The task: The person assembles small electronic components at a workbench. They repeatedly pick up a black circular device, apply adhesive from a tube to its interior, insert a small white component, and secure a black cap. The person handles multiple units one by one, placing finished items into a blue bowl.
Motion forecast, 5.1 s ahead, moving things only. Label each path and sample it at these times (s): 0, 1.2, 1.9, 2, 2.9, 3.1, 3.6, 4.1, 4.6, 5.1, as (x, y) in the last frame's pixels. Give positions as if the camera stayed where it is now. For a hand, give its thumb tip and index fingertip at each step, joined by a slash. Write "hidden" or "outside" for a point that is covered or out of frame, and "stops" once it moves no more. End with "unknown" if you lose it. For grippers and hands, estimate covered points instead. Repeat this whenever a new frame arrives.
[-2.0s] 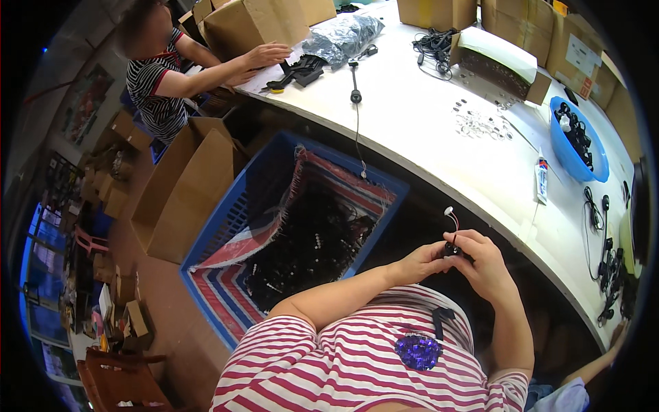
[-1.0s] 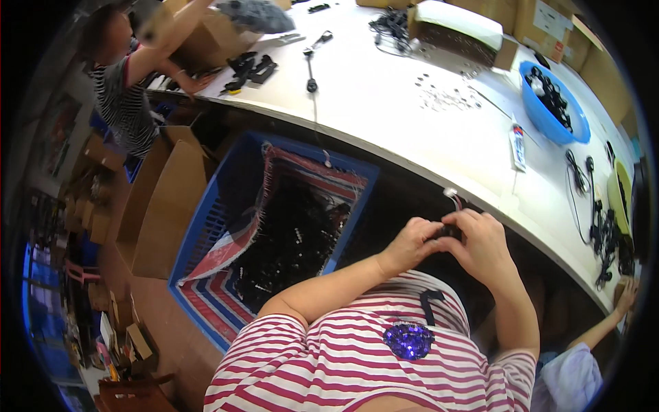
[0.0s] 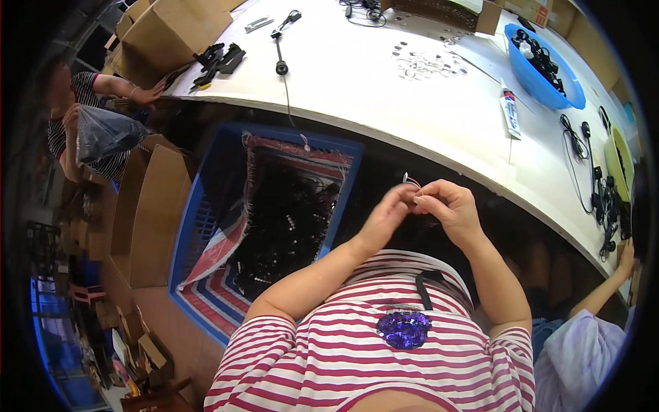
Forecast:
black gooseneck lamp with wired LED: (414, 202) (429, 215) (424, 229) (425, 229) (436, 214) (442, 218) (448, 214) (425, 215) (432, 213) (423, 216)
left hand: (408, 208)/(416, 187) (393, 207)/(397, 198) (397, 218)/(395, 219) (400, 220)/(398, 220) (403, 204)/(406, 207) (412, 217)/(416, 217) (407, 211)/(407, 212) (404, 207)/(404, 212) (404, 209)/(405, 209) (423, 228)/(426, 198)
right hand: (419, 199)/(418, 199) (421, 206)/(420, 210) (420, 225)/(420, 226) (419, 224)/(418, 229) (427, 217)/(424, 208) (429, 217)/(430, 212) (432, 215)/(432, 208) (423, 217)/(422, 211) (416, 211)/(415, 202) (432, 184)/(431, 185)

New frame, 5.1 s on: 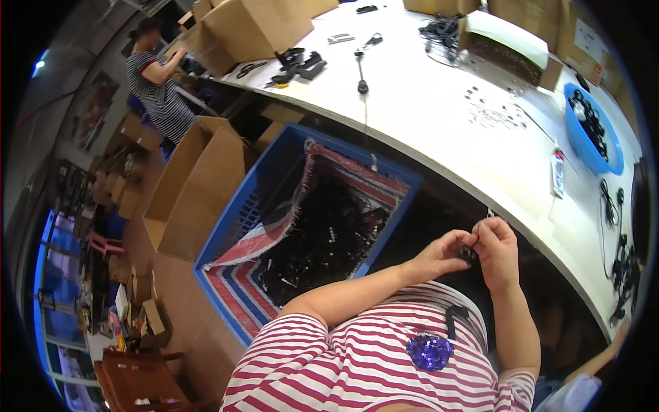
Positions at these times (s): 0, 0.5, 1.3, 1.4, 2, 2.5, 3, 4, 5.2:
black gooseneck lamp with wired LED: (466, 252) (433, 223) (442, 221) (443, 222) (440, 241) stops
white adhesive tube: (557, 170) (557, 170) (495, 224) (476, 239) (466, 262) (463, 272) (462, 273) (512, 278) (491, 276)
left hand: (463, 264)/(471, 236) (445, 236)/(442, 232) (465, 229)/(464, 223) (467, 230)/(469, 223) (463, 257)/(464, 242) (463, 262)/(463, 251) (459, 261)/(461, 252) (462, 256)/(455, 249) (456, 255)/(458, 247)
right hand: (480, 224)/(480, 225) (520, 201)/(520, 189) (503, 218)/(505, 220) (482, 237)/(485, 237) (464, 251)/(473, 257) (464, 256)/(472, 264) (461, 255)/(471, 263) (505, 245)/(501, 273) (474, 247)/(464, 265)

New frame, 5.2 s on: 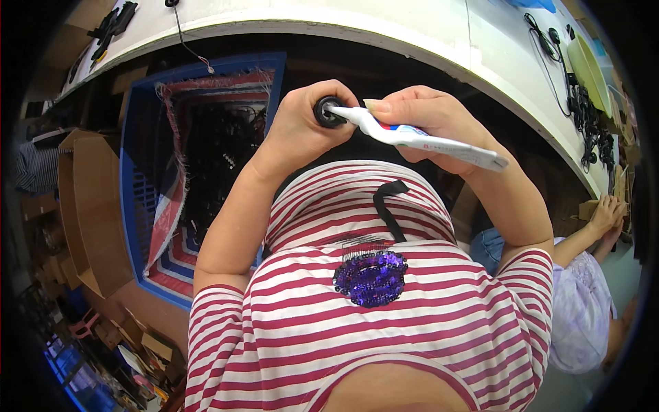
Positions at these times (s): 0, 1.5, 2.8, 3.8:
black gooseneck lamp with wired LED: (329, 112) (324, 56) (311, 61) (306, 55)
white adhesive tube: (417, 139) outside stops
left hand: (355, 125)/(353, 113) (298, 38)/(331, 9) (315, 72)/(327, 39) (315, 63)/(319, 21)
right hand: (372, 104)/(369, 133) (354, 156)/(338, 124) (344, 154)/(333, 127) (330, 147)/(334, 150)

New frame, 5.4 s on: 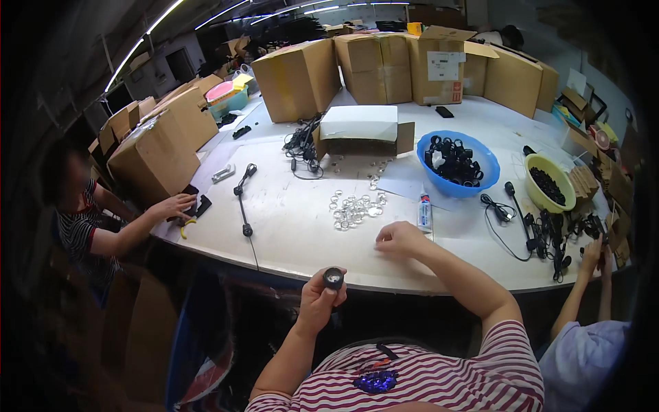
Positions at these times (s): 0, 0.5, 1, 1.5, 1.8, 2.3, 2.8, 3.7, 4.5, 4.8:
black gooseneck lamp with wired LED: (334, 279) (347, 263) (356, 271) (334, 273) (348, 277) (337, 278) (336, 278) (330, 281) (338, 281) (335, 277)
small clear lens: hidden (373, 227) (359, 265) (335, 270) (349, 274) (338, 274) (337, 274) (331, 278) (339, 277) (338, 273)
black ring cap: hidden hidden hidden hidden hidden hidden hidden (443, 154) (375, 246) (373, 256)
left hand: (332, 285)/(344, 269) (348, 269)/(355, 259) (362, 274)/(363, 262) (339, 282)/(345, 270) (351, 283)/(357, 273) (341, 287)/(346, 275) (339, 284)/(343, 275) (333, 289)/(337, 279) (338, 289)/(344, 276) (337, 286)/(341, 274)
right hand: (380, 244)/(382, 237) (376, 236)/(374, 228) (368, 271)/(357, 257) (465, 185)/(467, 182) (464, 185)/(467, 174) (467, 185)/(467, 179) (462, 166)/(466, 164) (442, 162)/(443, 162) (376, 247)/(374, 239) (373, 257)/(370, 245)

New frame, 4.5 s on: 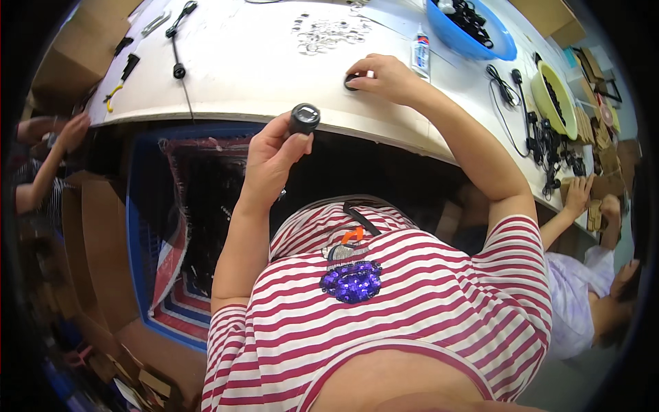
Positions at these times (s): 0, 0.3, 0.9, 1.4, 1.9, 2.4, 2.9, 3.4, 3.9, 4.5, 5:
black gooseneck lamp with wired LED: (304, 119) (301, 114) (314, 111) (329, 134) (333, 133) (332, 129) (329, 123) (228, 108) (576, 98) (525, 93) (525, 93)
black ring cap: (352, 81) (351, 92) (325, 100) (338, 126) (344, 126) (341, 122) (340, 112) (198, 93) hidden hidden hidden
left hand: (305, 131)/(313, 114) (303, 128)/(307, 111) (317, 131)/(321, 116) (325, 150)/(338, 134) (331, 147)/(342, 131) (330, 146)/(338, 130) (331, 137)/(336, 131) (204, 120)/(238, 95) (213, 133)/(229, 98) (258, 139)/(264, 110) (388, 351)/(425, 338)
right hand: (354, 82)/(351, 73) (352, 93)/(347, 79) (333, 119)/(312, 93) (353, 140)/(318, 122) (350, 157)/(330, 116) (345, 150)/(355, 113) (345, 132)/(343, 102) (317, 188)/(312, 163) unknown

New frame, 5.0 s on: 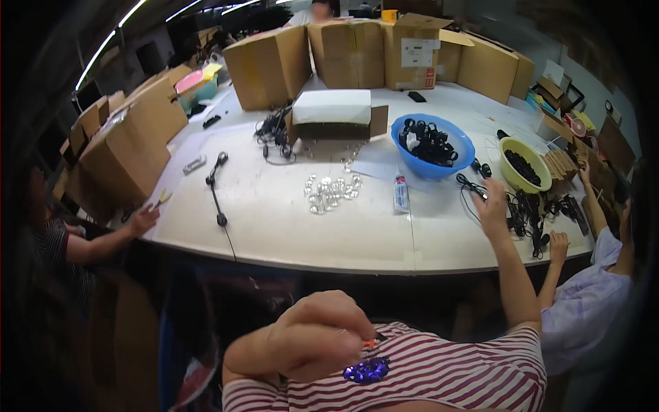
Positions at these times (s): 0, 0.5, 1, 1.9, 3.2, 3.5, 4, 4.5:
black gooseneck lamp with wired LED: (215, 200) (215, 200) (217, 198) (185, 198) (301, 294) (305, 291) (296, 279) (273, 279)
left hand: (356, 359)/(361, 340) (270, 226)/(266, 209) (231, 216)/(216, 212) (175, 251)/(188, 232) (223, 276)/(248, 253) (231, 272)/(254, 260) (244, 272)/(259, 245) (234, 270)/(247, 241)
right hand: (476, 199)/(483, 185) (324, 241)/(319, 233) (324, 238)/(321, 235) (332, 225)/(329, 209) (335, 306)/(346, 316) (332, 301)/(342, 313) (339, 307)/(335, 292) (353, 307)/(353, 302)

